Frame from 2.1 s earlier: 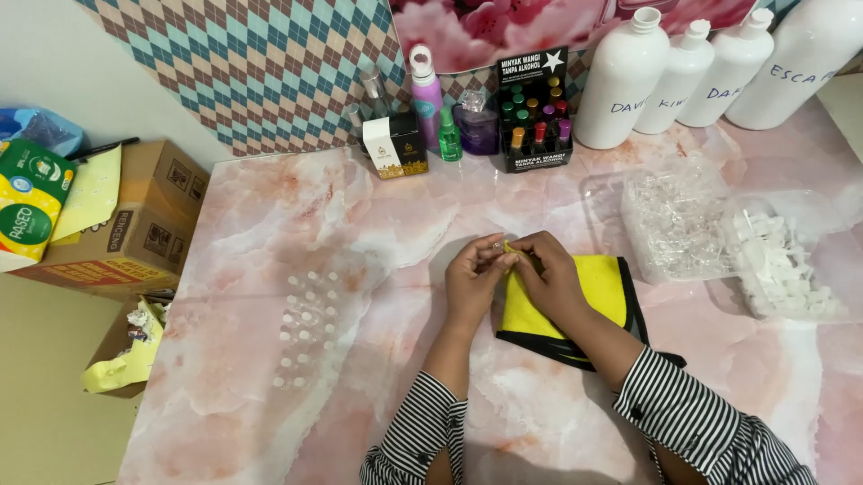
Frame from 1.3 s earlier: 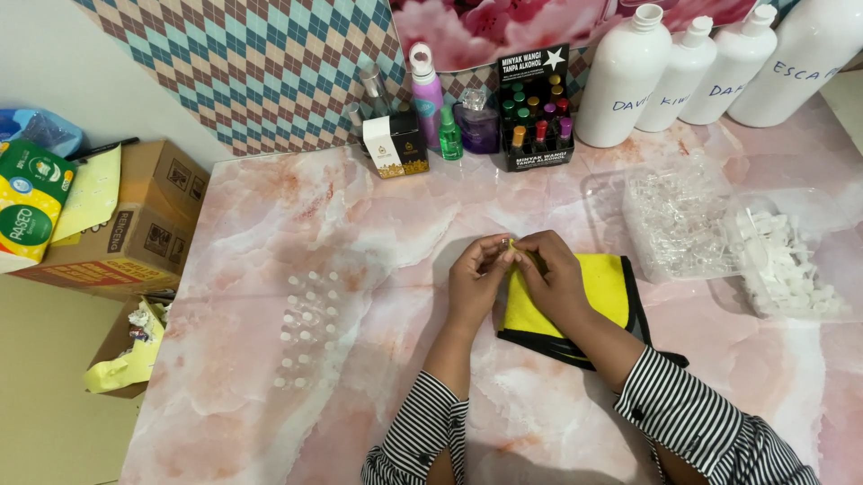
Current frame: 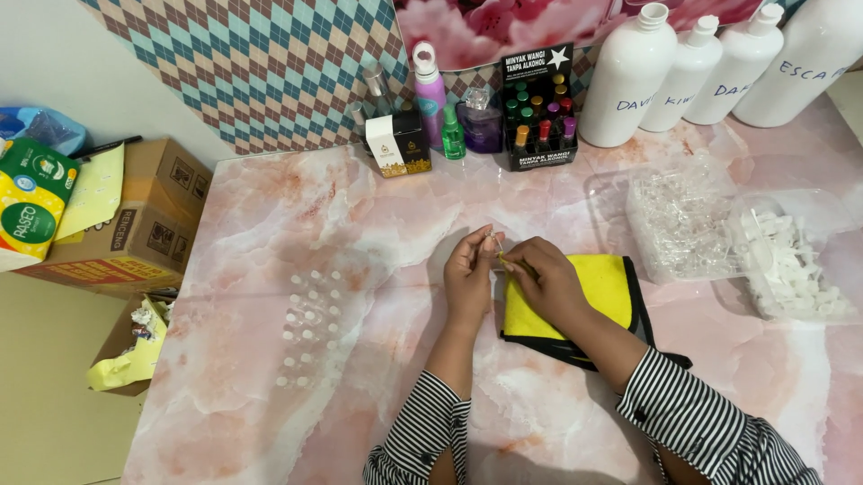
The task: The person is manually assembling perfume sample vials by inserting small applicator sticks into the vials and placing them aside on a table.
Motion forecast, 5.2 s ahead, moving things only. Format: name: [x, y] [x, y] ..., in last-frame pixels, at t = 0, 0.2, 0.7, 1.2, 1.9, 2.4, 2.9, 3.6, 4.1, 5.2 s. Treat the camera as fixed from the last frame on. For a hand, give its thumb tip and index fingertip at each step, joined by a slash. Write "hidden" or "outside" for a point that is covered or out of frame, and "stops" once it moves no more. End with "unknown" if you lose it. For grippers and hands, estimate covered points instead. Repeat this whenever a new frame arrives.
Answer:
small clear sample vial: [495, 245] [498, 243] [502, 250] [508, 245] [507, 243] [505, 243] [503, 248] [500, 244] [510, 246] [514, 242]
left hand: [490, 241]/[491, 225] [492, 241]/[495, 226] [505, 244]/[501, 232] [508, 244]/[510, 233] [499, 244]/[509, 230] [500, 246]/[507, 230] [500, 243]/[510, 235] [503, 244]/[496, 227] [511, 247]/[510, 229] [513, 250]/[515, 230]
right hand: [504, 263]/[506, 261] [521, 250]/[519, 248] [512, 260]/[514, 254] [519, 253]/[519, 251] [512, 257]/[514, 254] [517, 254]/[521, 248] [515, 256]/[517, 252] [514, 257]/[516, 252] [519, 251]/[520, 247] [520, 250]/[523, 246]

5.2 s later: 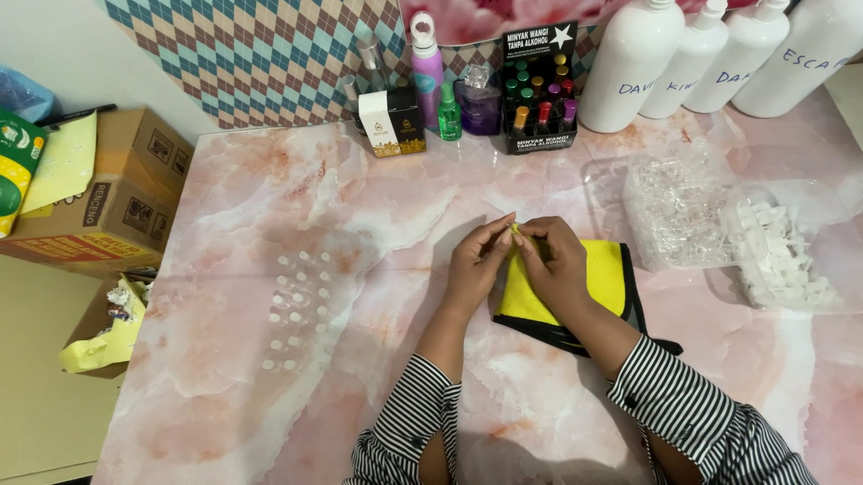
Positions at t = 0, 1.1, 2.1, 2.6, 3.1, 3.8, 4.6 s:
right hand: [517, 235]/[520, 231] [520, 233]/[524, 231] [522, 233]/[523, 231] [506, 248]/[509, 244] [523, 231]/[526, 230] [516, 238]/[522, 238] [507, 247]/[513, 238]

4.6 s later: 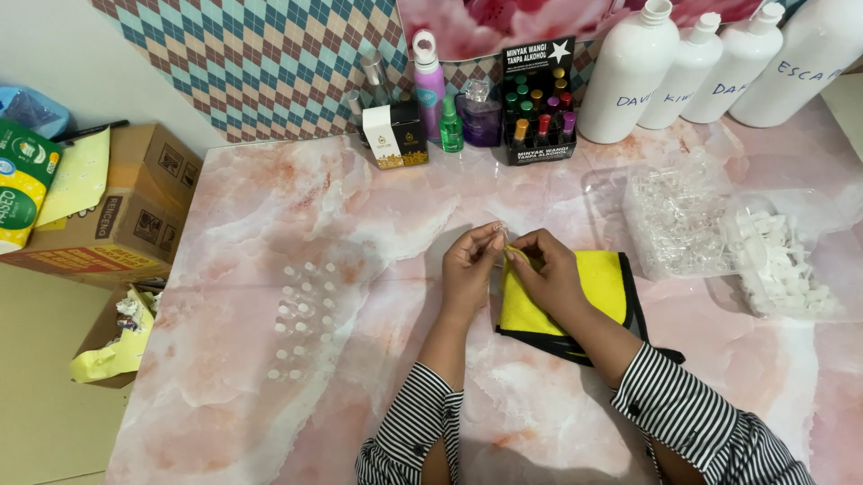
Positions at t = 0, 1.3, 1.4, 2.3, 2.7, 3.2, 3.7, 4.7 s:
right hand: [508, 256]/[513, 247] [512, 252]/[524, 245] [513, 252]/[525, 248] [523, 244]/[538, 244] [523, 244]/[538, 250] [528, 242]/[540, 239] [517, 252]/[528, 243] [522, 243]/[539, 241]

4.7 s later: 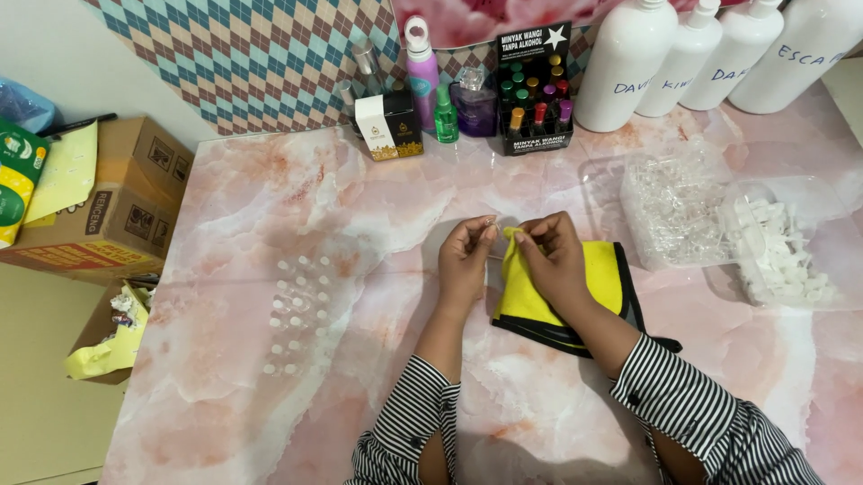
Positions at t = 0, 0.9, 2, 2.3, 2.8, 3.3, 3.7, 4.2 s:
small clear sample vial: [491, 226] [473, 221] [491, 237] [490, 238] [488, 237] [491, 232] [491, 238] [497, 237]
white cotton swab: [495, 257] hidden [521, 226] stops
left hand: [494, 228]/[491, 215] [473, 220]/[473, 207] [514, 240]/[499, 223] [515, 240]/[496, 222] [513, 238]/[494, 223] [494, 223]/[492, 218] [519, 238]/[499, 219] [499, 227]/[503, 228]
right hand: [519, 234]/[536, 233] [505, 294]/[495, 275] [536, 221]/[552, 218] [533, 225]/[547, 222] [532, 223]/[548, 220] [542, 219]/[558, 218] [533, 223]/[549, 219] [530, 222]/[547, 219]

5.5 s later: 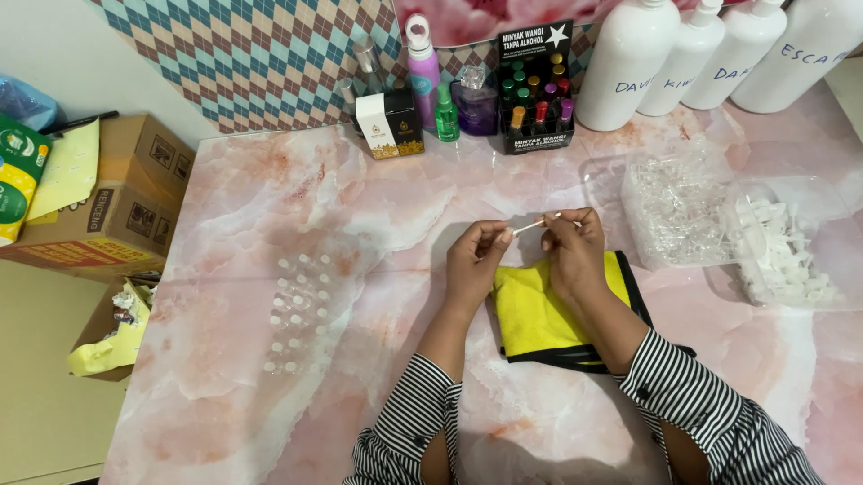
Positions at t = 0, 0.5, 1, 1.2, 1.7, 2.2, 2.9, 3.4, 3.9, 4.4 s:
small clear sample vial: [506, 234] [501, 234] [499, 235] [501, 236] [584, 217] [632, 226] [706, 241] [480, 256] stops
white cotton swab: [534, 224] [534, 223] [513, 233] [511, 233] [506, 235] stops
white vial cap with applicator stick: hidden hidden hidden hidden hidden hidden [710, 223] [506, 240] [493, 240] [483, 247]
left hand: [510, 234]/[508, 226] [503, 230]/[505, 223] [502, 234]/[502, 220] [501, 238]/[499, 220] [591, 221]/[605, 197] [747, 271]/[760, 270] [714, 244]/[724, 226] [475, 257]/[477, 252] [463, 257]/[467, 253] [463, 255]/[467, 251]
right hand: [548, 214]/[564, 212] [550, 216]/[567, 213] [507, 240]/[510, 232] [505, 243]/[508, 232] [602, 235]/[599, 209] [734, 275]/[722, 249] [734, 221]/[733, 208] [515, 233]/[520, 230] [495, 235]/[500, 233] [488, 246]/[485, 237]

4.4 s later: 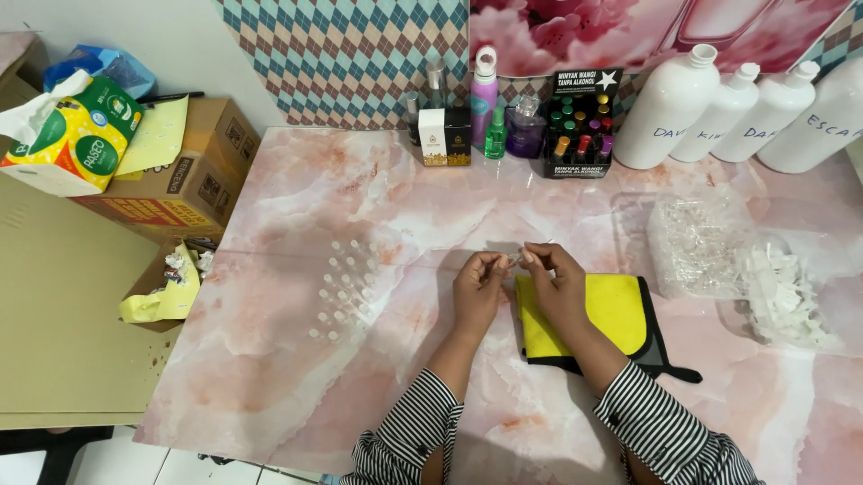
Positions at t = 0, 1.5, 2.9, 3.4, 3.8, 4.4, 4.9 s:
small clear sample vial: [512, 260] [506, 249] [381, 254] stops
white vial cap with applicator stick: [520, 256] [512, 246] [380, 247] stops
left hand: [503, 259]/[506, 257] [488, 252]/[494, 254] [376, 248]/[398, 237] [417, 238]/[436, 227] [534, 284]/[539, 259] [582, 306]/[582, 285] [680, 271]/[686, 245]
right hand: [526, 254]/[525, 247] [504, 258]/[520, 245] [395, 260]/[395, 243] [422, 239]/[425, 225] [537, 257]/[540, 250] [590, 295]/[587, 279] [688, 269]/[681, 240]

